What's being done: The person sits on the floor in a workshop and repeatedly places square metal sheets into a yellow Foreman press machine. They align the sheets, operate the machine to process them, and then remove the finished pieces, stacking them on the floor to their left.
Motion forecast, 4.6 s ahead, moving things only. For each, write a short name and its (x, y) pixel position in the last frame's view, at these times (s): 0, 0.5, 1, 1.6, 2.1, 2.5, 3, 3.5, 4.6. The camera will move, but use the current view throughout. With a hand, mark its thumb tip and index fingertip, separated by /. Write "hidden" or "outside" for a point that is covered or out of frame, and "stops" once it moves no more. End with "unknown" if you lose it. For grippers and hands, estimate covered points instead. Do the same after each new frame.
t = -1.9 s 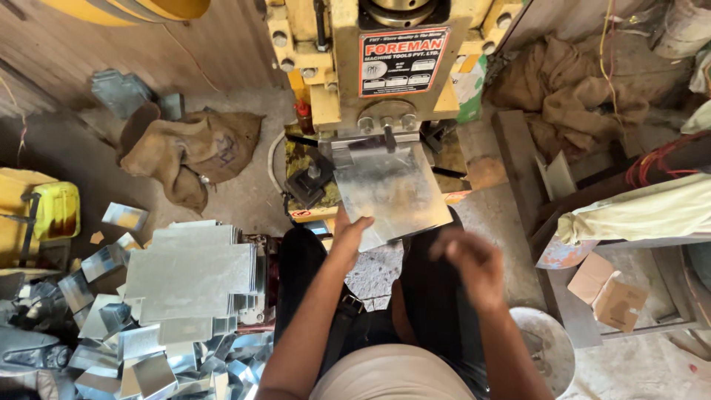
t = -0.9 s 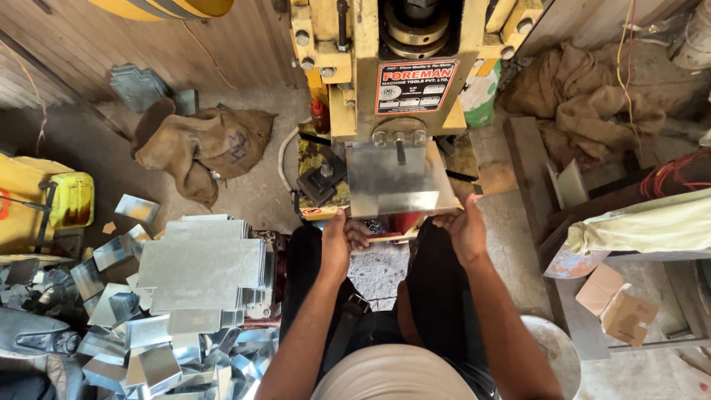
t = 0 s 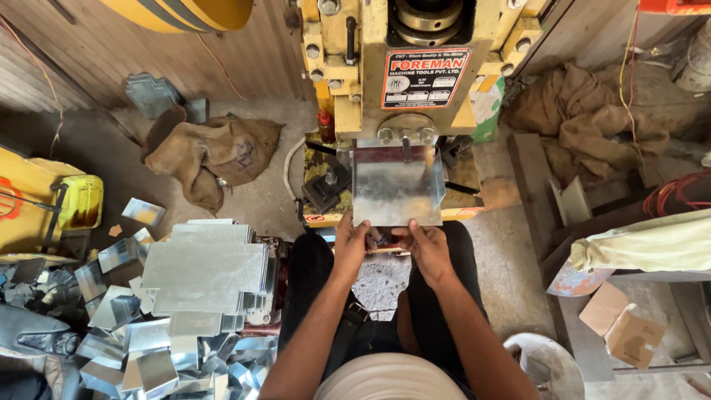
notched metal sheet: (397, 186) (394, 188) (394, 174) (420, 227) (403, 177) (409, 171) (414, 182) (401, 220) (392, 216)
left hand: (368, 221)/(368, 210) (380, 241)/(383, 243) (386, 204)/(394, 209) (363, 212)/(386, 226) (371, 210)/(358, 185) (373, 201)/(359, 182) (386, 211)/(362, 179) (378, 268)/(358, 236) (343, 237)/(335, 222)
right hand: (412, 220)/(400, 228) (412, 217)/(406, 224) (424, 223)/(413, 227) (455, 212)/(447, 198) (428, 201)/(449, 177) (434, 201)/(451, 186) (423, 201)/(450, 179) (446, 222)/(441, 219) (419, 228)/(429, 217)

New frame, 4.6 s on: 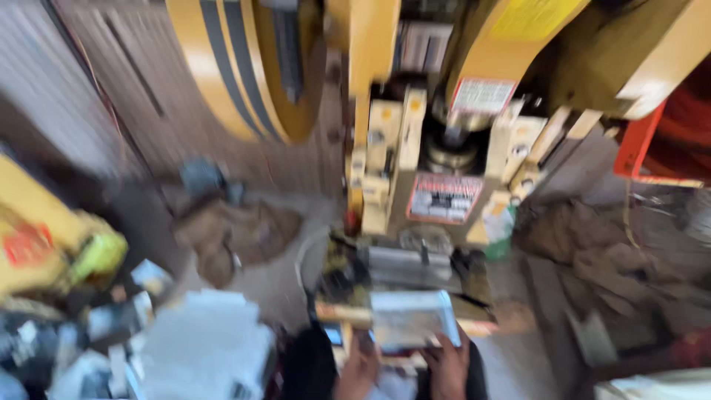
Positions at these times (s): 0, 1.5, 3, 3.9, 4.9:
notched metal sheet: (202, 350) (202, 350) (202, 350) outside (201, 397)
left hand: (364, 339)/(357, 323) (255, 389)/(238, 382) (267, 382)/(252, 367) outside (254, 365)/(216, 354)
right hand: (440, 333)/(450, 321) (358, 388)/(355, 380) (370, 395)/(367, 395) (387, 369)/(383, 369) (382, 385)/(377, 385)

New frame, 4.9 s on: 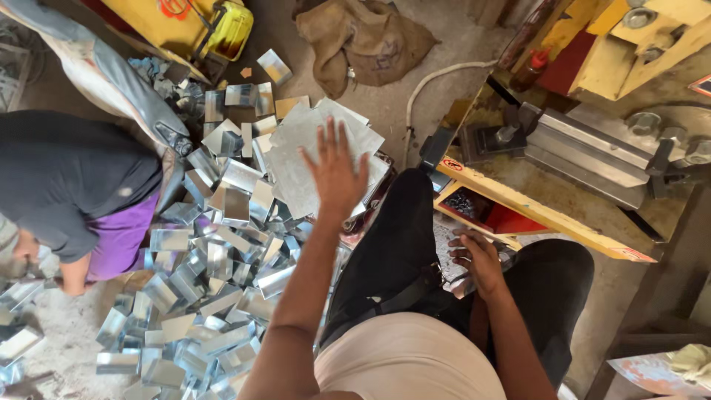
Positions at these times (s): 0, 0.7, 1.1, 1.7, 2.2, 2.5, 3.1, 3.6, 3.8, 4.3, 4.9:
notched metal sheet: (322, 159) (306, 150) (479, 231) (549, 201) (552, 196) (578, 185) (542, 206) (553, 186) (551, 185) (580, 185) (607, 195)
left hand: (364, 156)/(334, 127) (283, 152)/(268, 143) (451, 203)/(448, 199) (501, 206)/(501, 208) (500, 178)/(504, 196) (491, 164)/(516, 183) (527, 209)/(526, 183) (499, 195)/(501, 200) (502, 190)/(509, 193) (490, 163)/(510, 180) (519, 198)/(526, 206)
right hand: (464, 238)/(457, 235) (502, 236)/(492, 231) (520, 291)/(520, 266) (604, 249)/(624, 233) (647, 240)/(608, 237) (689, 246)/(644, 222) (536, 320)/(517, 302) (594, 253)/(613, 234) (602, 249)/(611, 230) (656, 256)/(640, 232) (611, 239)/(617, 226)

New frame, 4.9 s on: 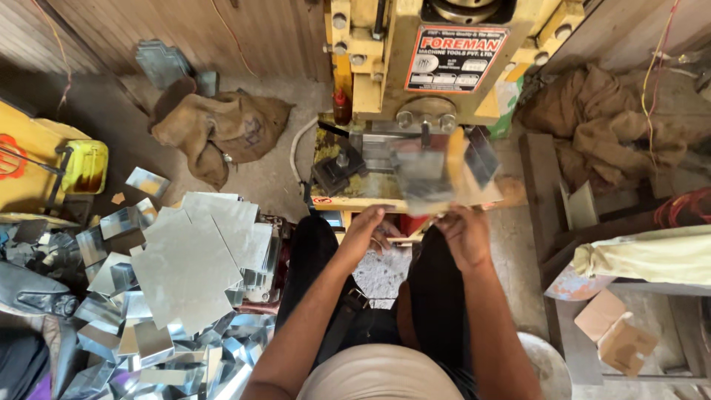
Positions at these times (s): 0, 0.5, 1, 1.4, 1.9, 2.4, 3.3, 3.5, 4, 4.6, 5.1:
notched metal sheet: (444, 170) (411, 176) (410, 172) (421, 155) (405, 219) (418, 154) (421, 161) (427, 191) (246, 302) hidden hidden
notched metal sheet: (185, 271) (185, 271) (185, 271) (185, 271) (185, 271) (185, 271) (185, 271) (185, 271) (185, 271) (201, 269) (270, 229)
left hand: (379, 209)/(391, 211) (368, 206)/(369, 203) (383, 232)/(392, 235) (424, 168)/(428, 180) (350, 203)/(369, 209) (383, 185)/(368, 159) (391, 196)/(368, 164) (395, 233)/(378, 207) (380, 269)/(380, 257) (176, 283)/(154, 295) (239, 251)/(230, 249)
right hand: (456, 205)/(454, 193) (422, 213)/(415, 216) (419, 206)/(412, 207) (465, 207)/(434, 210) (446, 200)/(427, 184) (441, 181)/(460, 160) (457, 183)/(460, 168) (479, 196)/(473, 187) (343, 283)/(324, 292) (409, 237)/(395, 236) (400, 255)/(391, 244)

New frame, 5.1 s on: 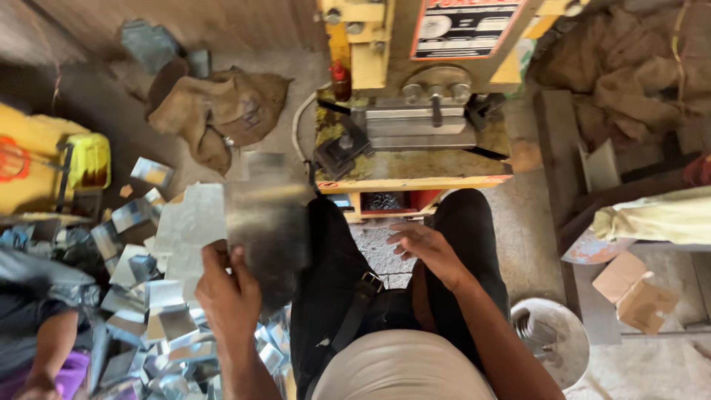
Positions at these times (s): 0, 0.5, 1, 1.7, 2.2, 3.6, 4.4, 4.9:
notched metal sheet: (267, 228) (413, 179) (413, 168) (410, 154) (415, 177) (414, 151) stops
left hand: (238, 249)/(228, 248) (375, 202)/(367, 185) (377, 191)/(374, 185) (338, 177)/(373, 171) (389, 199)/(385, 176) (349, 175)/(385, 191) (384, 194)/(376, 178) (378, 215)/(390, 207)
right hand: (404, 241)/(393, 230) (453, 210)/(463, 182) (456, 194)/(462, 174) (456, 151)/(449, 150) (468, 226)/(461, 219) (460, 149)/(451, 149) (421, 195)/(409, 201) (415, 189)/(413, 193)

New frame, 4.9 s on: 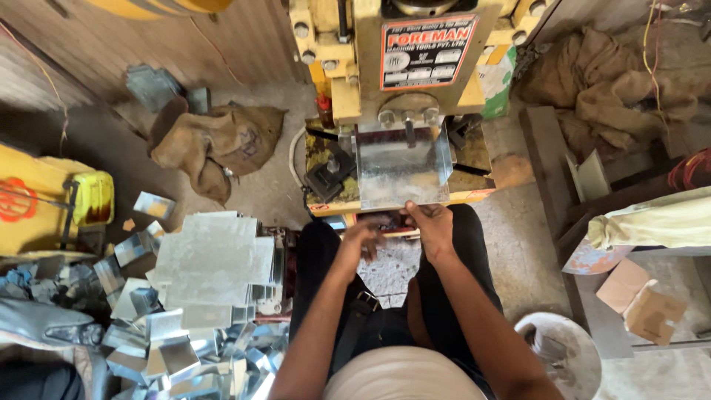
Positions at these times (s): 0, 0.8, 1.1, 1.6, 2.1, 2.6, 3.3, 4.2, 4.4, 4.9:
notched metal sheet: (402, 169) (414, 176) (419, 214) (398, 157) (403, 147) (410, 162) (287, 244) hidden hidden hidden
notched metal sheet: (211, 269) (211, 269) (211, 269) (211, 269) (211, 269) (211, 269) (211, 269) (211, 269) (198, 279) (192, 275)
left hand: (373, 230)/(385, 222) (402, 198)/(405, 214) (353, 204)/(371, 208) (370, 190)/(365, 179) (371, 176)/(352, 167) (373, 204)/(354, 173) (399, 251)/(401, 232) (223, 265)/(193, 255) (190, 296)/(169, 307) (176, 292)/(162, 298)
right hand: (409, 203)/(407, 207) (469, 205)/(440, 205) (466, 198)/(451, 182) (424, 187)/(445, 156) (430, 172)/(454, 149) (467, 169)/(451, 166) (360, 246)/(340, 251) (351, 248)/(348, 263) (350, 242)/(339, 252) (346, 256)/(341, 264)

